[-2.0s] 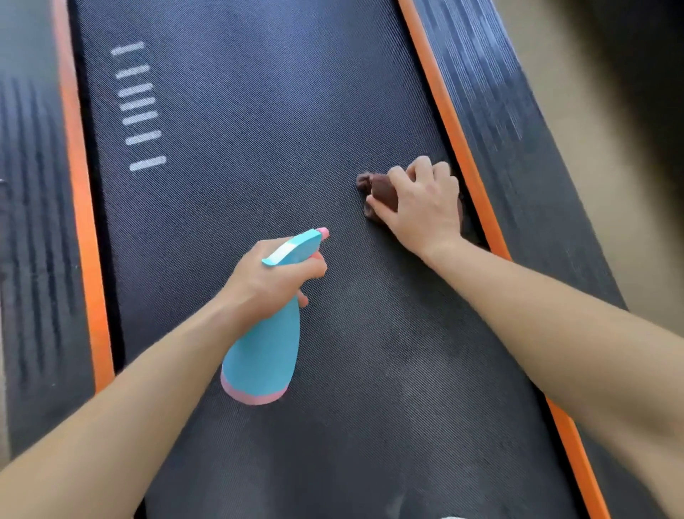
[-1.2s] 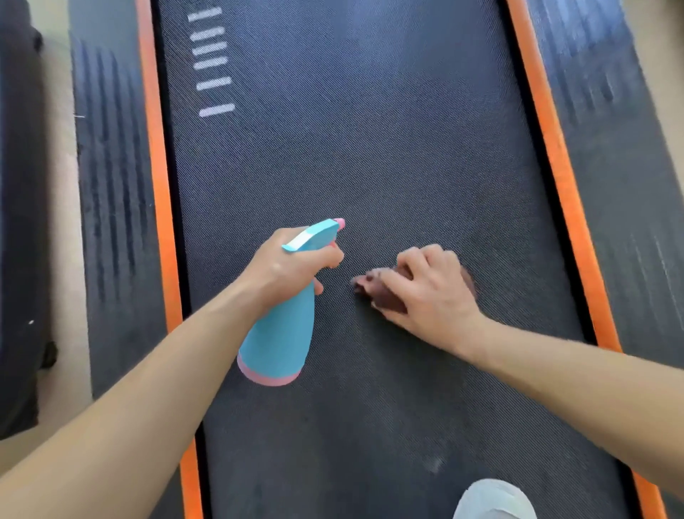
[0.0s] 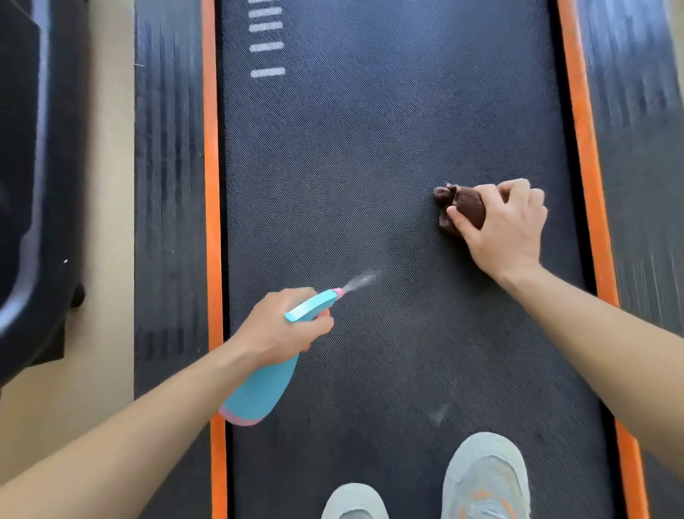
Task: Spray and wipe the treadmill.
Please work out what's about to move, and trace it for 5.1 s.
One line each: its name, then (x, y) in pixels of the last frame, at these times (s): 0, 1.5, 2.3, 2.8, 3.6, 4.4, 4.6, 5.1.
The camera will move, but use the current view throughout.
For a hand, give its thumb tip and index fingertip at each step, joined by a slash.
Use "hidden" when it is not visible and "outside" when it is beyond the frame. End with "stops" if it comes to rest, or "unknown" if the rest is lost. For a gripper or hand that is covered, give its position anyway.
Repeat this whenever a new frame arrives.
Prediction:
blue and pink spray bottle: (276, 366) (324, 270) (380, 251) (301, 248) (290, 258) (253, 273) (264, 290) (266, 383)
brown cleaning cloth: (470, 209) (446, 197) (501, 172) (398, 193) (396, 128) (327, 280) (329, 277) (352, 302)
left hand: (329, 321)/(313, 326) (381, 222)/(376, 222) (441, 208)/(432, 213) (348, 195)/(344, 200) (324, 193)/(323, 199) (283, 206)/(284, 208) (285, 227)/(286, 226) (291, 302)/(292, 305)
right hand: (453, 208)/(477, 198) (432, 204)/(451, 188) (488, 171)/(513, 161) (388, 197)/(407, 181) (381, 134)/(405, 120) (325, 293)/(324, 266) (324, 289)/(326, 262) (345, 317)/(356, 287)

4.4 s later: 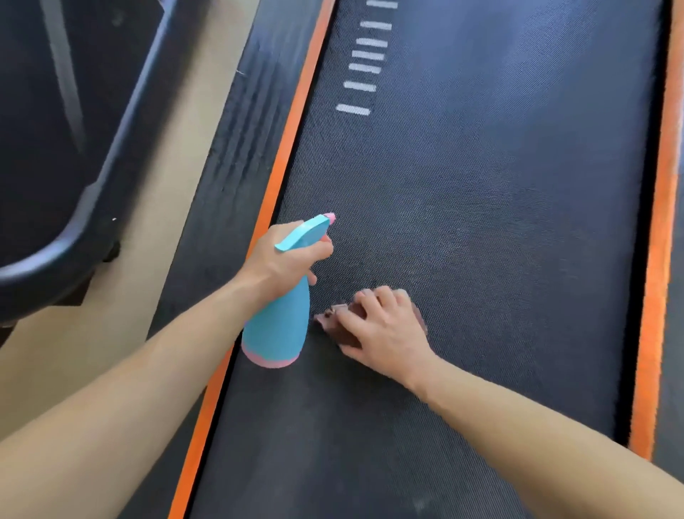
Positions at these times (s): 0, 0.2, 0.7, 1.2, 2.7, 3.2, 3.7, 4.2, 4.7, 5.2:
blue and pink spray bottle: (284, 302) (288, 321) (265, 421) (278, 429) outside outside outside outside outside outside
brown cleaning cloth: (348, 323) (352, 320) (367, 354) (372, 350) outside outside outside outside (533, 400) (505, 396)
left hand: (332, 247)/(332, 246) (328, 267)/(328, 264) (313, 348)/(313, 350) (325, 368)/(326, 362) outside outside outside outside (432, 503)/(431, 509) outside/(448, 506)
right hand: (342, 335)/(349, 308) (343, 331)/(353, 305) (356, 366)/(375, 339) (354, 365)/(375, 335) outside outside outside outside (514, 399)/(546, 393) (484, 399)/(516, 389)

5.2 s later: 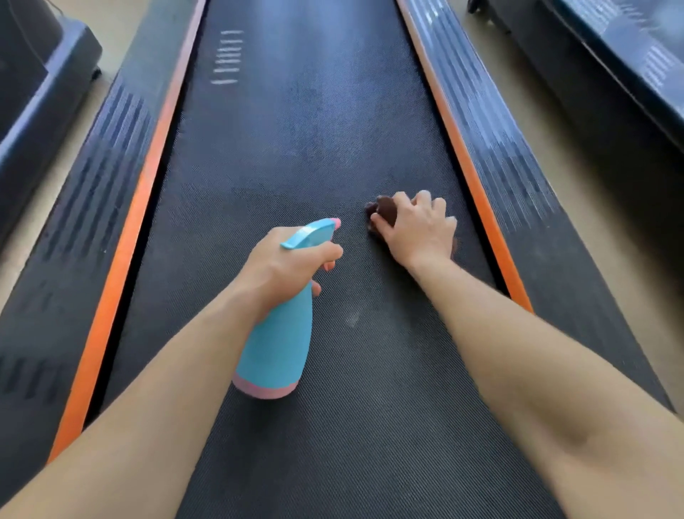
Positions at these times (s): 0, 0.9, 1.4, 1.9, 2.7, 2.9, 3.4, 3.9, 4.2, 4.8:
blue and pink spray bottle: (283, 319) (299, 324) (303, 312) (297, 306) (290, 310) (262, 346) (203, 426) (168, 418) (149, 431) (153, 477)
brown cleaning cloth: (389, 213) (430, 258) (407, 267) (374, 221) (385, 229) (354, 295) (339, 314) (309, 336) (304, 330) (301, 329)
left hand: (340, 246)/(348, 235) (353, 251)/(355, 254) (355, 239)/(344, 261) (340, 231)/(341, 218) (332, 239)/(335, 232) (304, 266)/(310, 247) (245, 333)/(247, 327) (186, 321)/(192, 317) (159, 334)/(163, 328) (173, 368)/(182, 350)
right hand: (374, 217)/(396, 209) (420, 257)/(445, 254) (394, 273)/(417, 265) (363, 222)/(388, 215) (368, 234)/(394, 225) (343, 303)/(370, 288) (327, 323)/(356, 308) (293, 339)/(327, 327) (290, 334)/(323, 322) (287, 334)/(321, 321)

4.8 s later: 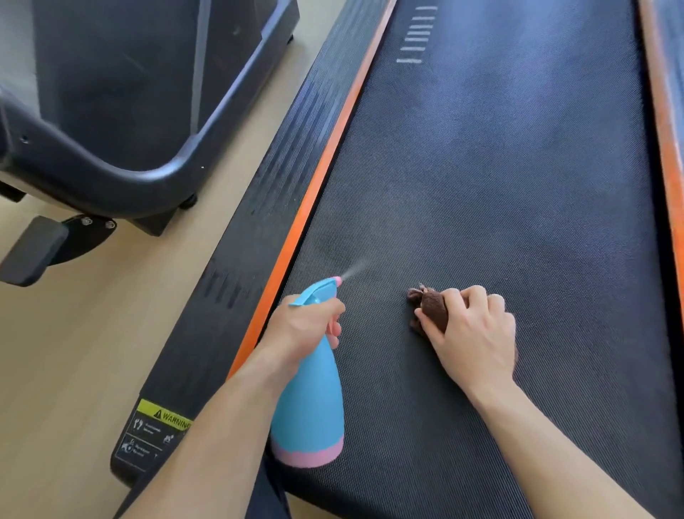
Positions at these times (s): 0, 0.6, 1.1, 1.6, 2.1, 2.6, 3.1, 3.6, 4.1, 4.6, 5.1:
blue and pink spray bottle: (313, 377) (314, 341) (286, 301) (282, 296) (281, 299) (282, 300) (283, 299) (284, 300) (284, 298) (287, 298) (287, 293)
brown cleaning cloth: (434, 310) (421, 294) (347, 234) (352, 181) (354, 182) (347, 278) (347, 242) (352, 220) (356, 195) (338, 263) (345, 185)
left hand: (338, 306)/(347, 294) (342, 276)/(348, 259) (296, 240)/(298, 238) (295, 238)/(293, 230) (289, 238)/(292, 228) (293, 239)/(297, 236) (295, 238)/(298, 236) (297, 239)/(298, 238) (295, 239)/(298, 242) (298, 238)/(301, 237) (299, 234)/(301, 230)
right hand: (422, 310)/(453, 309) (408, 294)/(435, 288) (339, 238)/(363, 229) (341, 186)/(366, 176) (344, 186)/(369, 177) (332, 286)/(359, 270) (344, 218)/(369, 226) (348, 214)/(365, 190) (346, 201)/(361, 183) (328, 283)/(339, 258) (338, 191)/(355, 179)

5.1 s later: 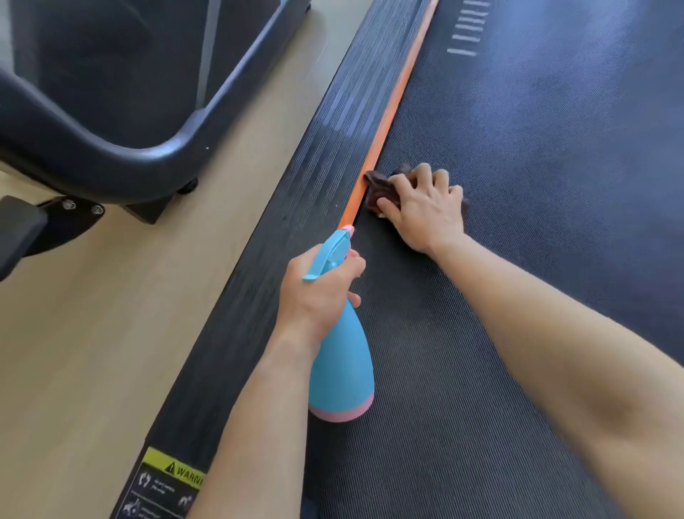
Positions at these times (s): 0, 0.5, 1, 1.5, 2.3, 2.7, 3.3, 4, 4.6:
blue and pink spray bottle: (341, 332) (341, 346) (305, 424) outside outside outside (227, 498) (298, 456) outside
brown cleaning cloth: (391, 192) (407, 305) (370, 281) (399, 397) (398, 402) (376, 312) (340, 299) (370, 377) (414, 482)
left hand: (358, 258)/(361, 254) (363, 271)/(368, 266) (335, 330)/(340, 308) (333, 423)/(337, 418) (303, 476)/(293, 479) (279, 467)/(275, 464) (250, 398)/(257, 386) (333, 360)/(338, 350) (338, 480)/(332, 487)
right hand: (384, 199)/(402, 186) (404, 322)/(410, 288) (361, 297)/(377, 272) (389, 421)/(408, 384) (391, 420)/(409, 385) (366, 322)/(385, 298) (331, 315)/(352, 293) (368, 396)/(381, 366) (401, 511)/(419, 470)

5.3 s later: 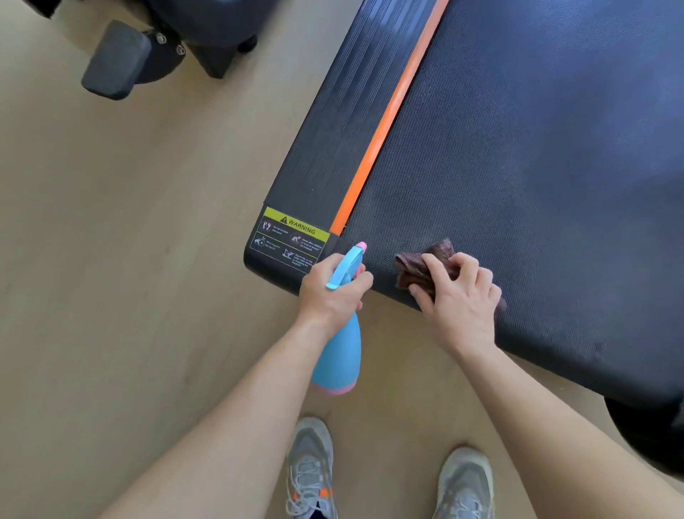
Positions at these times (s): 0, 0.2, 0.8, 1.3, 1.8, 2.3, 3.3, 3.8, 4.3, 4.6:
blue and pink spray bottle: (342, 326) (337, 338) (323, 362) (304, 307) (301, 292) (298, 290) (339, 231) (379, 267) (449, 303) (495, 309)
brown cleaning cloth: (427, 270) (427, 273) (426, 282) (372, 219) (373, 194) (366, 209) (396, 161) (443, 248) (530, 294) (558, 327)
left hand: (365, 272)/(360, 277) (359, 282)/(353, 290) (338, 302)/(335, 311) (329, 249)/(326, 253) (317, 237)/(319, 228) (314, 233)/(317, 230) (365, 164)/(368, 146) (418, 211)/(421, 201) (509, 264)/(504, 257) (575, 283)/(552, 276)
right hand: (413, 287)/(430, 260) (414, 291)/(430, 265) (414, 298)/(427, 271) (368, 232)/(381, 214) (365, 203)/(378, 188) (362, 221)/(373, 205) (392, 168)/(407, 153) (431, 264)/(448, 248) (517, 292)/(538, 283) (547, 326)/(566, 320)

